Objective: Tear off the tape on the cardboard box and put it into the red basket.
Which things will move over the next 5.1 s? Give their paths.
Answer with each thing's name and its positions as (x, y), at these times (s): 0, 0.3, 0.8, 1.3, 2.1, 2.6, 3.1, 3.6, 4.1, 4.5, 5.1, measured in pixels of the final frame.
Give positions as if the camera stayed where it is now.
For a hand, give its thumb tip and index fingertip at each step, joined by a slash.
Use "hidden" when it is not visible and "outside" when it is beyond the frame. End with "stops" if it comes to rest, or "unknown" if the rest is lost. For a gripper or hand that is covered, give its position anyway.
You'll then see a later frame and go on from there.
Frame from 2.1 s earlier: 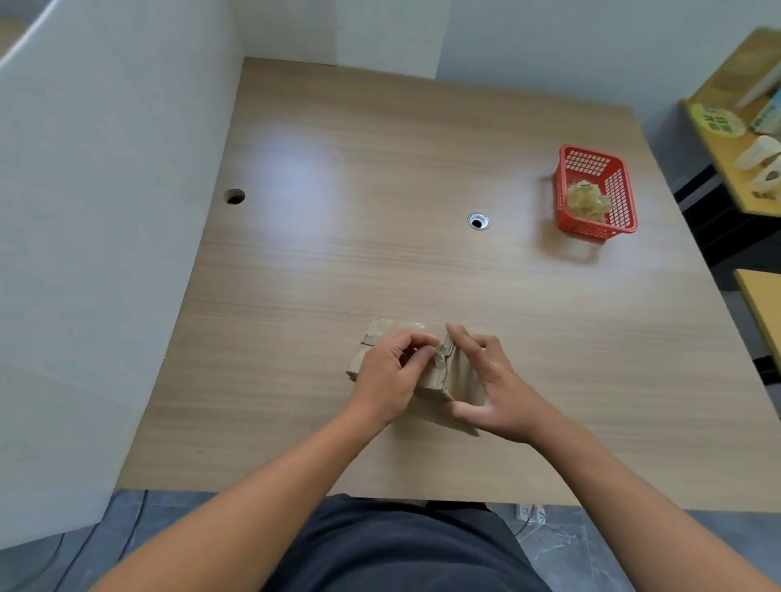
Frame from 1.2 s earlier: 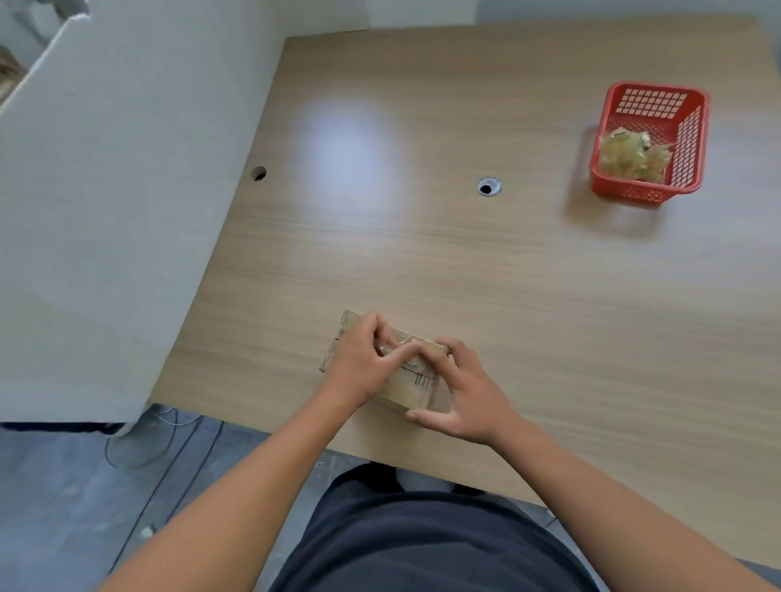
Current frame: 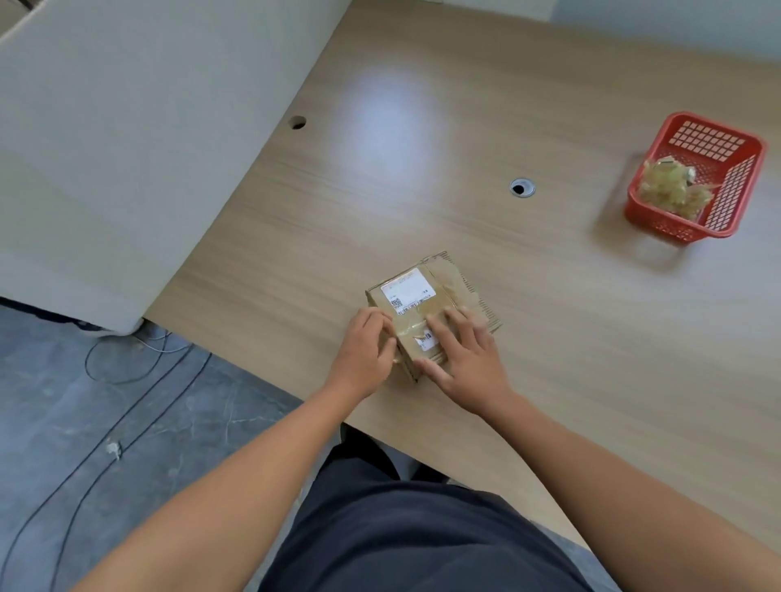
small brown cardboard box: (430, 312) (426, 314) (415, 316) (419, 313) (461, 320) (473, 332) (468, 332) (460, 330) (458, 340) (446, 320) (441, 319)
strip of clear yellowish tape: (408, 330) (410, 335) (396, 314) (385, 316) (447, 295) (442, 299) (440, 308) (412, 295) (446, 290) (420, 275) (417, 298)
left hand: (389, 339)/(391, 333) (410, 337)/(403, 330) (388, 318)/(391, 320) (376, 314)/(374, 319) (440, 298)/(447, 284) (438, 307)/(435, 291) (453, 337)/(443, 333) (409, 313)/(412, 314) (451, 305)/(437, 275) (417, 276)/(425, 278) (407, 290)/(417, 299)
right hand: (417, 361)/(430, 316) (412, 364)/(450, 305) (408, 363)/(454, 302) (407, 361)/(443, 307) (487, 322)/(463, 319) (469, 342)/(483, 301) (463, 357)/(484, 302) (454, 371)/(479, 302) (453, 376)/(468, 311) (426, 338)/(463, 311) (405, 327)/(459, 290)

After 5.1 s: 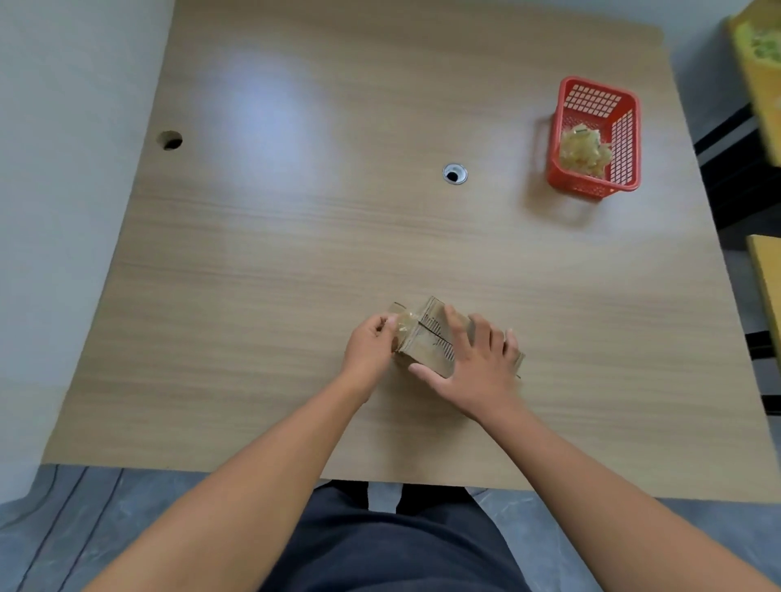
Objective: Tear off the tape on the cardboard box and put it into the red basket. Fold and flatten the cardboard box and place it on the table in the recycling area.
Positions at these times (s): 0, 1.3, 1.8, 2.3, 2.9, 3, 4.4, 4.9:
small brown cardboard box: (445, 343) (536, 296) (629, 234) (618, 238) (526, 322) (496, 342) (464, 385) (461, 380)
strip of clear yellowish tape: (404, 323) (491, 245) (612, 129) (585, 140) stops
left hand: (391, 319)/(404, 324) (488, 247)/(496, 239) (611, 130)/(616, 122) (597, 151)/(601, 113) (541, 331)/(509, 299) (509, 351)/(476, 320) (449, 350)/(450, 297) (400, 344)/(409, 337)
right hand: (413, 366)/(450, 306) (513, 311)/(576, 266) (627, 228)/(639, 205) (615, 235)/(626, 216) (534, 342)/(549, 300) (507, 364)/(522, 320) (471, 395)/(469, 396) (513, 433)/(559, 395)

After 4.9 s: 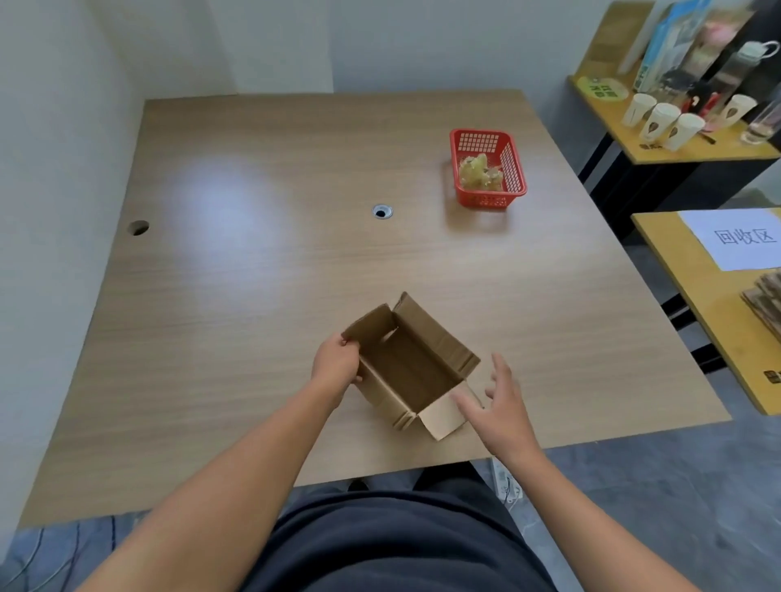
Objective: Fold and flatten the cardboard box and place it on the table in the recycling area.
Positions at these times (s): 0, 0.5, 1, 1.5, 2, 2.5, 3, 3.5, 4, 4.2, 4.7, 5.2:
small brown cardboard box: (410, 364) (383, 361) (378, 377) (376, 377) (376, 376) (376, 373) (514, 299) outside outside outside outside outside
left hand: (350, 343)/(358, 336) (355, 373)/(352, 345) (330, 376)/(318, 364) (364, 380)/(339, 348) (366, 385)/(340, 346) (340, 381)/(308, 365) (455, 290)/(450, 286) outside outside outside outside outside
right hand: (455, 389)/(488, 352) (429, 374)/(418, 367) (424, 412)/(404, 392) (392, 392)/(407, 348) (389, 378)/(400, 334) (419, 386)/(438, 367) (586, 317)/(571, 318) outside outside outside outside outside

